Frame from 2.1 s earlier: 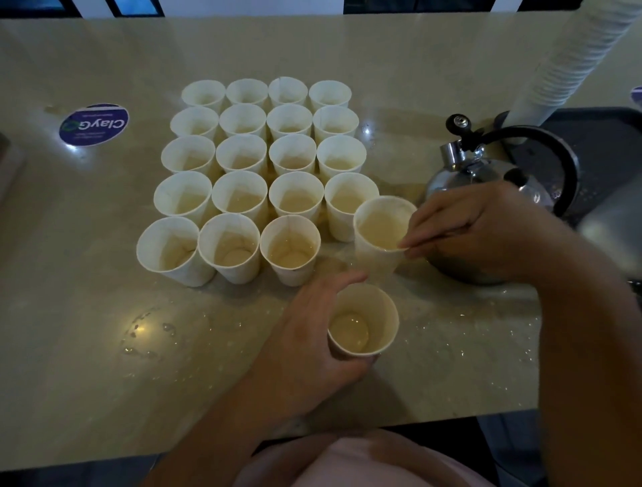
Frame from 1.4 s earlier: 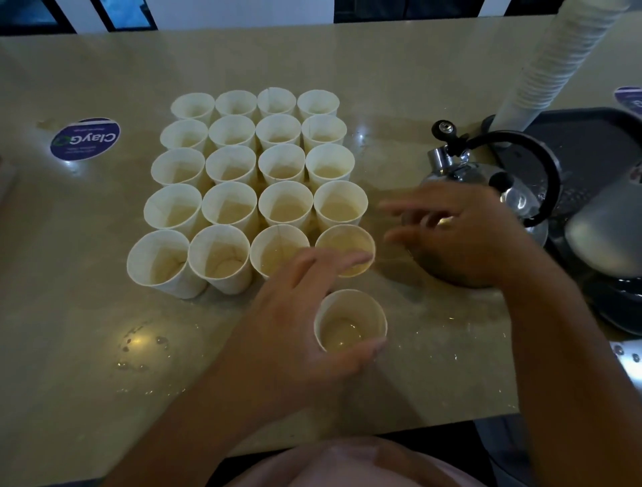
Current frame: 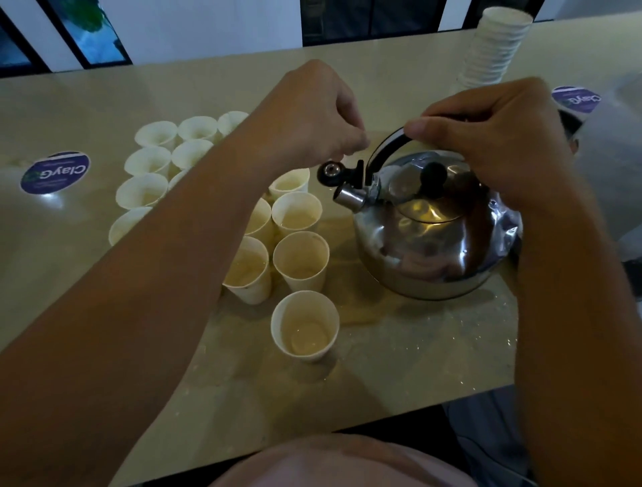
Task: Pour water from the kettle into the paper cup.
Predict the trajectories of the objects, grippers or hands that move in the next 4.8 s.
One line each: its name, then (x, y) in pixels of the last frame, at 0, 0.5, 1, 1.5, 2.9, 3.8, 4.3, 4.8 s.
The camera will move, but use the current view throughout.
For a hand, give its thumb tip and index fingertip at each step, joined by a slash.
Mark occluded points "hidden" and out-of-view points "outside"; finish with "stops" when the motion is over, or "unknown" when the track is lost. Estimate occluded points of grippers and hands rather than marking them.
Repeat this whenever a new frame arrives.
steel kettle with black handle: (436, 221) (415, 239) (411, 237) (409, 238) stops
white paper cup: (305, 327) (305, 327) (305, 327) (305, 327) (305, 327) (322, 336) (298, 233) (292, 230)
left hand: (370, 136)/(365, 139) (330, 188)/(331, 193) (326, 198)/(334, 189) (328, 199)/(336, 188) (367, 210)/(374, 196) (336, 380)/(316, 302) (337, 272)/(276, 180) (327, 258)/(268, 186)
right hand: (410, 118)/(418, 112) (359, 154)/(361, 141) (342, 160)/(345, 145) (344, 164)/(348, 149) (424, 169)/(435, 127) (334, 314)/(340, 309) (321, 191)/(321, 199) (332, 206)/(325, 209)

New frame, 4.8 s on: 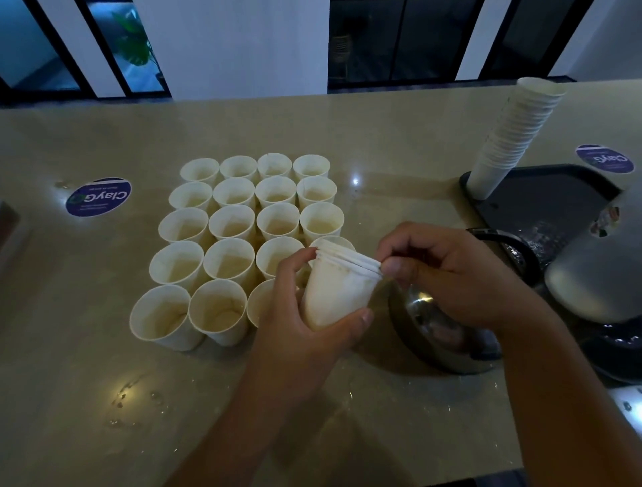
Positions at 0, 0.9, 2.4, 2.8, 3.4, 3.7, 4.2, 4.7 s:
steel kettle with black handle: (451, 323) (451, 323) (478, 302) (506, 274) (492, 250) (493, 246) (495, 245) (499, 245)
white paper cup: hidden (354, 286) (389, 238) (384, 245) stops
white paper cup: (341, 284) (427, 188) (410, 357) stops
left hand: (378, 318)/(323, 242) (376, 284)/(334, 214) (390, 243)/(373, 235) (397, 230)/(381, 218) (423, 190)/(426, 184) (420, 186)/(424, 182) (415, 192)/(418, 189) (416, 194)/(420, 190)
right hand: (382, 264)/(377, 269) (488, 168)/(487, 172) (480, 241)/(485, 227) (516, 195)/(514, 183) (461, 168)/(462, 159) (454, 163)/(454, 153) (447, 165)/(447, 155) (445, 167)/(447, 154)

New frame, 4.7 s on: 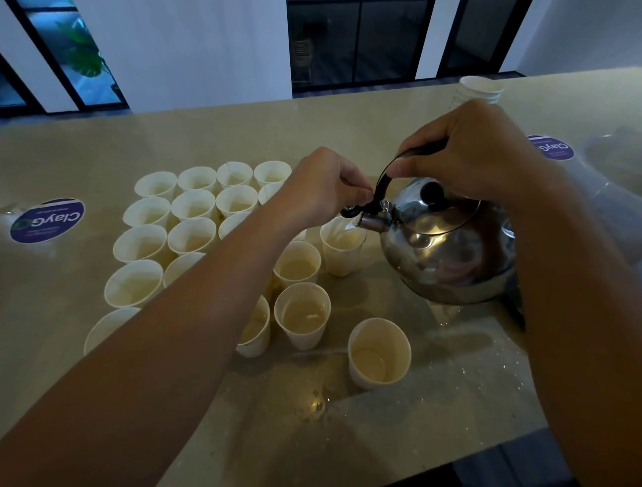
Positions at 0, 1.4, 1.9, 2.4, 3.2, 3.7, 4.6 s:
steel kettle with black handle: (447, 237) (421, 273) (410, 265) stops
white paper cup: (342, 244) (342, 244) (342, 244) (342, 244) (329, 216) (311, 191) (310, 182)
left hand: (370, 193)/(374, 190) (406, 211)/(412, 209) (360, 189)/(362, 176) (324, 221)/(331, 213) (305, 192)/(304, 187) (284, 170)/(282, 162) (297, 165)/(301, 156)
right hand: (391, 166)/(393, 154) (440, 194)/(444, 191) (416, 159)/(426, 151) (365, 226)/(369, 230) (342, 186)/(341, 187) (309, 167)/(310, 168) (309, 141)/(308, 142)

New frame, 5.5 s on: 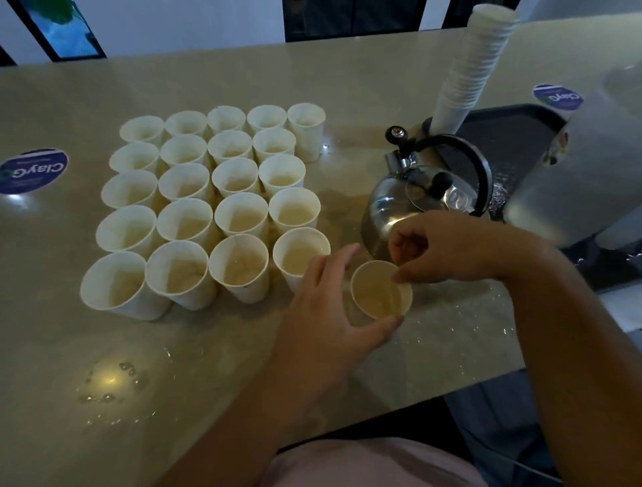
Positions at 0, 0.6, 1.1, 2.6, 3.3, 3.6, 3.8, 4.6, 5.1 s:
steel kettle with black handle: (426, 199) (426, 199) (426, 199) (426, 199) (424, 208) (429, 210) (442, 200) (454, 177) (455, 172)
white paper cup: hidden (388, 262) (389, 262) (355, 180) stops
white paper cup: (380, 292) (381, 286) (384, 289) (381, 308) (370, 305) stops
left hand: (404, 321)/(367, 243) (410, 307)/(372, 251) (411, 308)/(372, 243) (408, 322)/(396, 260) (384, 150)/(402, 133) (350, 153)/(387, 129) (342, 145)/(385, 128) (337, 132)/(370, 134) (336, 132)/(370, 135)
right hand: (390, 279)/(394, 266) (374, 256)/(369, 252) (373, 250)/(370, 250) (366, 142)/(368, 133) (460, 137)/(467, 123) (447, 138)/(455, 127) (440, 130)/(449, 117) (396, 94)/(402, 89) (391, 87)/(395, 82)

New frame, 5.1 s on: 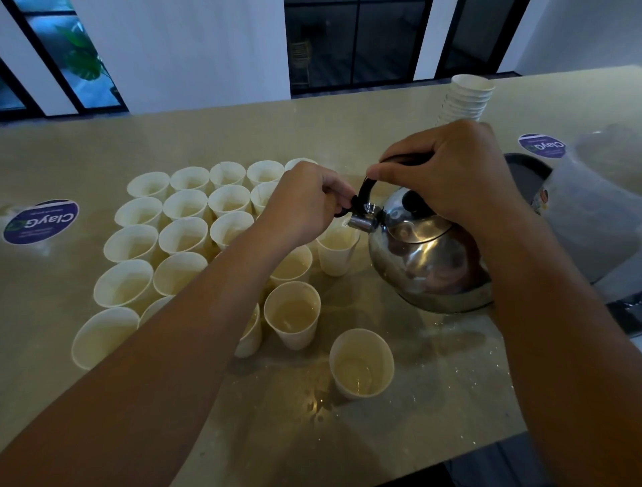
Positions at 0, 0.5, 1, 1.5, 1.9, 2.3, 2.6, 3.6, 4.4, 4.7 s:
steel kettle with black handle: (431, 247) (433, 247) (431, 250) (436, 261) (433, 271) (428, 269) (433, 255) stops
white paper cup: (337, 247) (337, 247) (337, 247) (337, 247) (337, 247) (337, 247) (337, 247) (325, 216) (314, 204) (309, 200)
left hand: (327, 193)/(358, 197) (328, 194)/(357, 198) (329, 192)/(357, 195) (378, 190)/(397, 178) (398, 212)/(412, 202) (377, 212)/(390, 196) (317, 219)/(313, 214) (303, 200)/(305, 198) (288, 182)/(291, 178) (301, 176)/(303, 170)
right hand: (373, 161)/(378, 154) (370, 163)/(377, 156) (378, 161)/(383, 156) (439, 162)/(448, 155) (455, 186)/(460, 181) (458, 194)/(457, 193) (402, 186)/(398, 182) (343, 208)/(347, 216) (331, 196)/(336, 200) (330, 180)/(334, 193)

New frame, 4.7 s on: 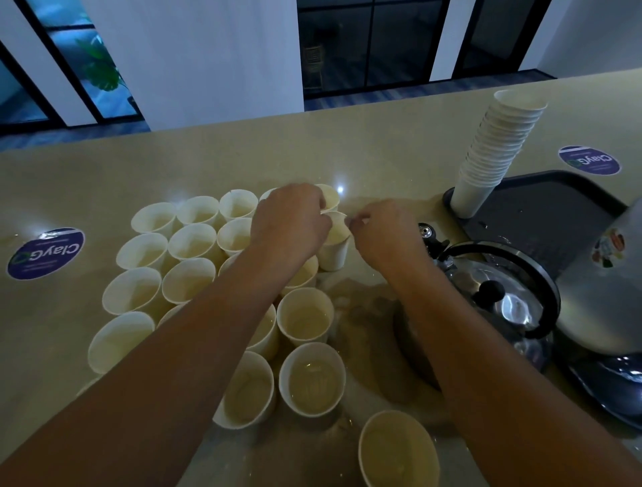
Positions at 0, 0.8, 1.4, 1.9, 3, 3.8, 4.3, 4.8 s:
steel kettle with black handle: (487, 306) (487, 306) (487, 306) (487, 306) (482, 329) (475, 318) (467, 308) (465, 293)
white paper cup: (398, 452) (400, 453) (380, 339) (350, 273) (342, 283) stops
left hand: (320, 213)/(321, 204) (379, 456)/(381, 396) (425, 460)/(377, 368) (409, 362)/(354, 291) (456, 289)/(442, 242) (403, 227)/(427, 218) (354, 219)/(379, 221) (345, 225)/(364, 230)
right hand: (352, 215)/(356, 227) (398, 434)/(399, 420) (398, 309)/(398, 307) (374, 264)/(370, 261) (490, 240)/(489, 229) (474, 209)/(482, 196) (410, 195)/(410, 187) (385, 192)/(390, 181)

